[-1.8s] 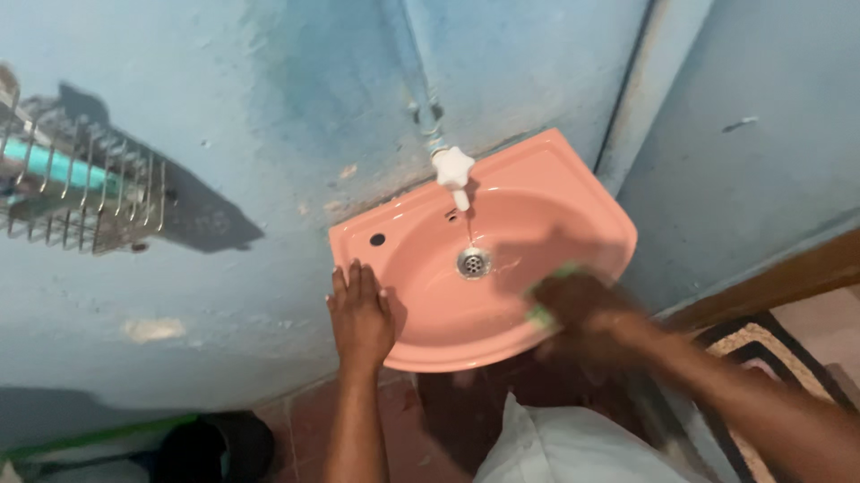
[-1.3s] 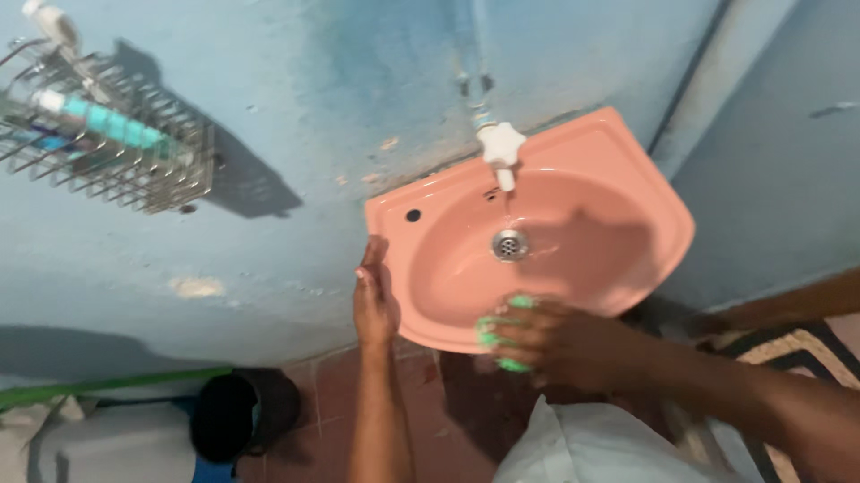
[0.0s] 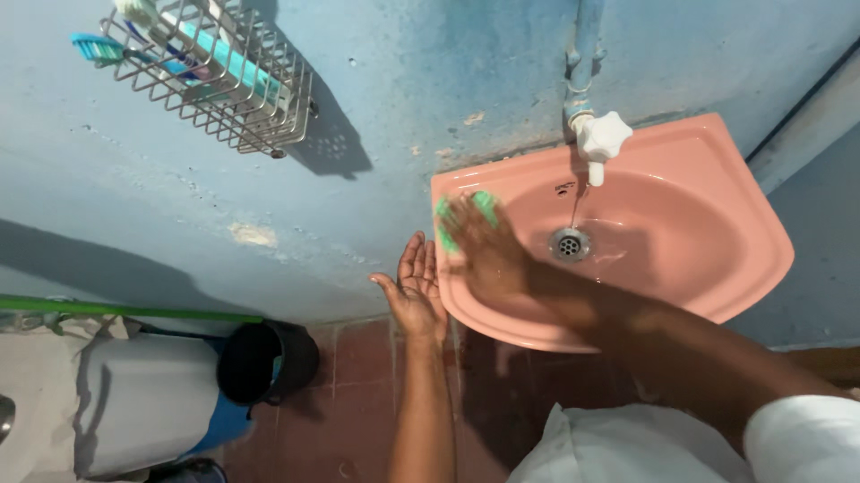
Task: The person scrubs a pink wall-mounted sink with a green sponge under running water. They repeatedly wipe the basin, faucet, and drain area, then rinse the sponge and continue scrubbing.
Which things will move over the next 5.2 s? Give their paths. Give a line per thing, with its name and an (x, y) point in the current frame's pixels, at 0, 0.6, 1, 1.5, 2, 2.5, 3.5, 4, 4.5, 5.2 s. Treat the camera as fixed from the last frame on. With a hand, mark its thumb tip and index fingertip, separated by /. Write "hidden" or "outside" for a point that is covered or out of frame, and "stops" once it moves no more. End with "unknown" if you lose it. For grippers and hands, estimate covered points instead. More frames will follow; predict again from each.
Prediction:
green sponge: (465, 219) (565, 171) (584, 209) (577, 231) (523, 271) (571, 275) (570, 226) (604, 246) (588, 250) (570, 255)
left hand: (371, 277)/(417, 237) (460, 258)/(443, 234) (461, 258)/(446, 233) (457, 256)/(447, 233) (456, 257)/(448, 233) (463, 260)/(453, 235) (462, 259)/(451, 235) (462, 260)/(451, 236) (461, 263)/(451, 240) (459, 267)/(449, 242)
right hand: (446, 269)/(442, 215) (558, 224)/(536, 182) (585, 263)/(553, 229) (576, 290)/(558, 248) (522, 305)/(511, 269) (586, 317)/(566, 283) (566, 285)/(550, 243) (584, 295)/(569, 255) (590, 270)/(568, 258) (564, 243)/(566, 239)

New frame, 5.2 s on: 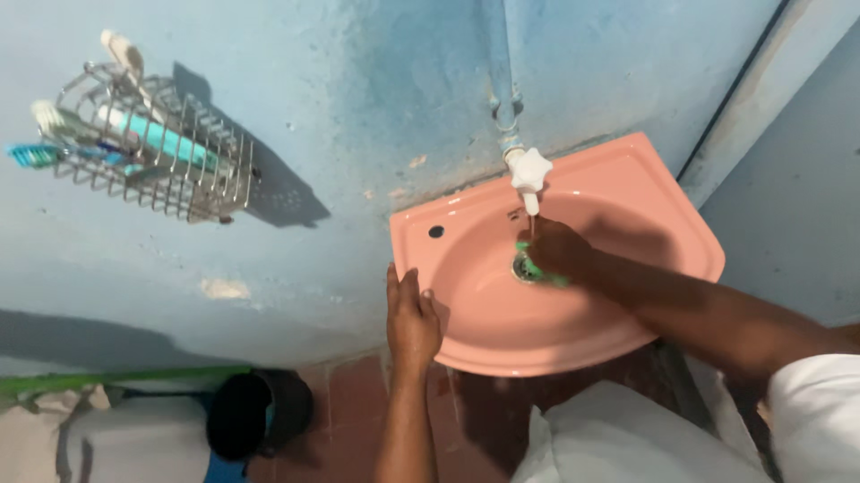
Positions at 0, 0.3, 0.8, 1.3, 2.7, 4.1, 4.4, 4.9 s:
green sponge: (535, 264) (498, 284) (475, 311) (542, 250) (542, 318) (596, 182) (645, 262) (528, 337)
left hand: (424, 291)/(412, 268) (424, 289)/(412, 268) (424, 289)/(412, 266) (426, 290)/(413, 268) (488, 300)/(476, 270) (524, 328)/(509, 307) (524, 326)/(509, 306) (509, 321)/(508, 310)
right hand: (527, 253)/(530, 249) (521, 302)/(485, 290) (494, 324)/(460, 304) (547, 271)/(524, 257) (566, 320)/(533, 319) (601, 225)/(565, 208) (633, 300)/(617, 288) (551, 351)/(518, 328)

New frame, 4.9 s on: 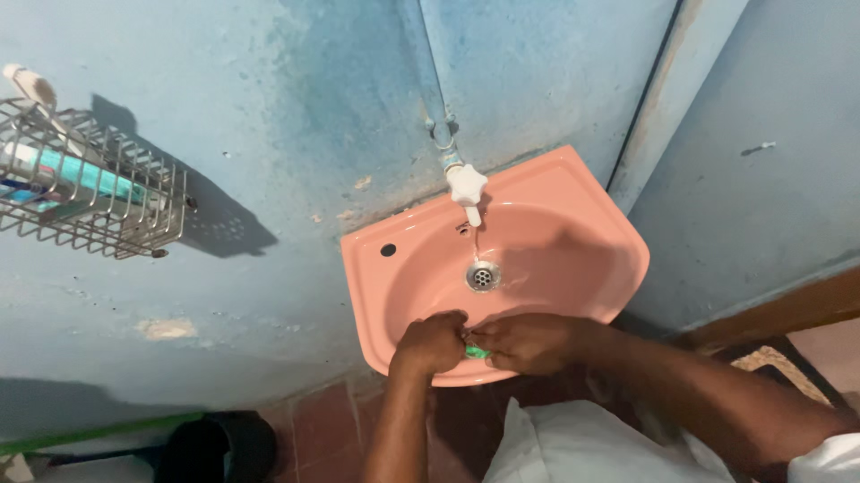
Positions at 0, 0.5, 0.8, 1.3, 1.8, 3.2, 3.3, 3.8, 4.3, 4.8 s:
green sponge: (480, 346) (481, 341) (528, 318) (542, 310) (435, 305) (482, 261) (463, 217) (419, 212) (420, 321) (473, 323)
left hand: (462, 332)/(461, 322) (456, 326)/(459, 312) (457, 319)/(461, 308) (430, 302)/(431, 276) (398, 298)/(391, 273) (415, 305)/(408, 282) (412, 306)/(402, 282) (375, 303)/(360, 277) (370, 316)/(349, 285) (440, 314)/(427, 309)
right hand: (503, 357)/(471, 339) (509, 349)/(485, 335) (518, 339)/(515, 321) (544, 334)/(535, 308) (435, 343)/(418, 305) (477, 285)/(460, 282) (466, 233)/(470, 232) (411, 253)/(389, 241) (412, 361)/(392, 321) (538, 330)/(535, 318)

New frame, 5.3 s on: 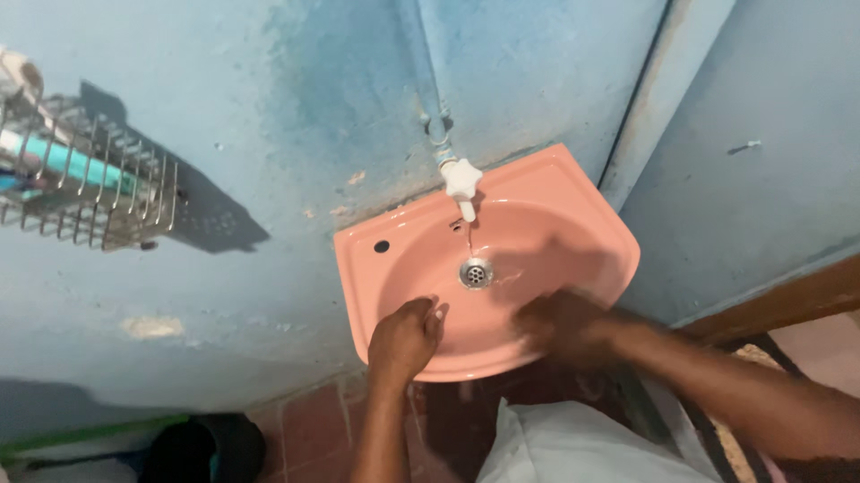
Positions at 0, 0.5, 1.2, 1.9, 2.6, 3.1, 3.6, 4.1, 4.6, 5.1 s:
green sponge: (535, 325) (514, 336) (573, 317) (447, 376) (375, 298) (374, 272) (374, 247) (356, 254) (384, 237) (509, 183)
left hand: (441, 307)/(433, 304) (429, 302)/(428, 293) (419, 302)/(415, 290) (322, 352)/(318, 308) (347, 345)/(354, 313) (358, 341)/(353, 316) (372, 332)/(361, 314) (378, 332)/(361, 314) (376, 335)/(359, 317) (404, 312)/(387, 281)
right hand: (529, 346)/(520, 331) (503, 386)/(487, 342) (554, 333)/(557, 318) (467, 419)/(431, 374) (376, 337)/(356, 286) (342, 319)/(331, 291) (365, 277)/(350, 236) (342, 283)/(337, 262) (389, 258)/(375, 236) (487, 215)/(473, 190)

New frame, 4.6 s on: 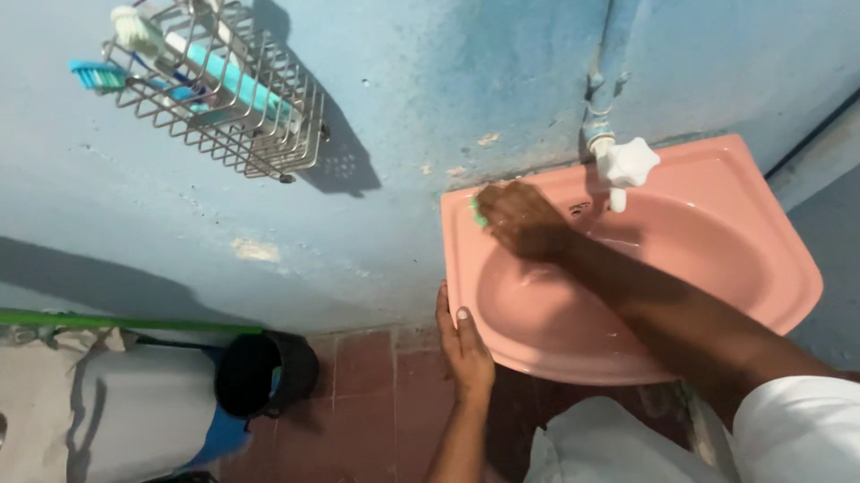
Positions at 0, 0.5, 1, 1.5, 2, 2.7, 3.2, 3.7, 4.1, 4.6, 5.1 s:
green sponge: (489, 208) (653, 176) (654, 176) (695, 184) (705, 185) (718, 170) (734, 178) (634, 346) (616, 342) (578, 340) (577, 341)
left hand: (462, 310)/(446, 286) (500, 296)/(488, 258) (511, 275)/(487, 227) (518, 275)/(491, 223) (518, 278)/(490, 224) (517, 277)/(489, 224) (517, 276)/(491, 222) (521, 272)/(495, 218) (562, 308)/(547, 289) (559, 325)/(548, 327) (568, 314)/(560, 301)
right hand: (489, 232)/(479, 205) (614, 207)/(606, 176) (622, 212)/(603, 180) (667, 208)/(696, 159) (679, 207)/(702, 165) (689, 192)/(722, 142) (707, 203)/(718, 162) (634, 370)/(629, 340) (638, 361)/(624, 335) (601, 361)/(583, 332) (590, 366)/(574, 338)

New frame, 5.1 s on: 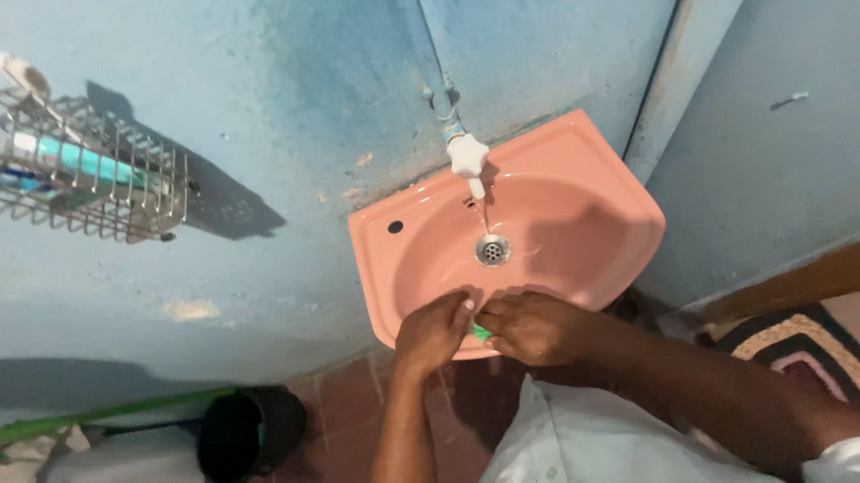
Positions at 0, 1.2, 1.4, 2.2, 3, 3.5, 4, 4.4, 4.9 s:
green sponge: (486, 327) (538, 308) (511, 302) (408, 278) (409, 247) (395, 237) (394, 250) (385, 270) (398, 288)
left hand: (467, 305)/(465, 296) (539, 313)/(541, 302) (456, 321)/(453, 315) (440, 310)/(439, 293) (432, 261)/(401, 228) (415, 241)/(392, 213) (410, 248)/(382, 225) (393, 272)/(359, 263) (406, 294)/(374, 266)
right hand: (499, 347)/(486, 326) (586, 285)/(581, 273) (586, 297)/(582, 293) (591, 293)/(580, 285) (589, 294)/(579, 281) (588, 293)/(577, 279) (590, 298)/(592, 294) (581, 295)/(574, 279) (588, 299)/(580, 283)

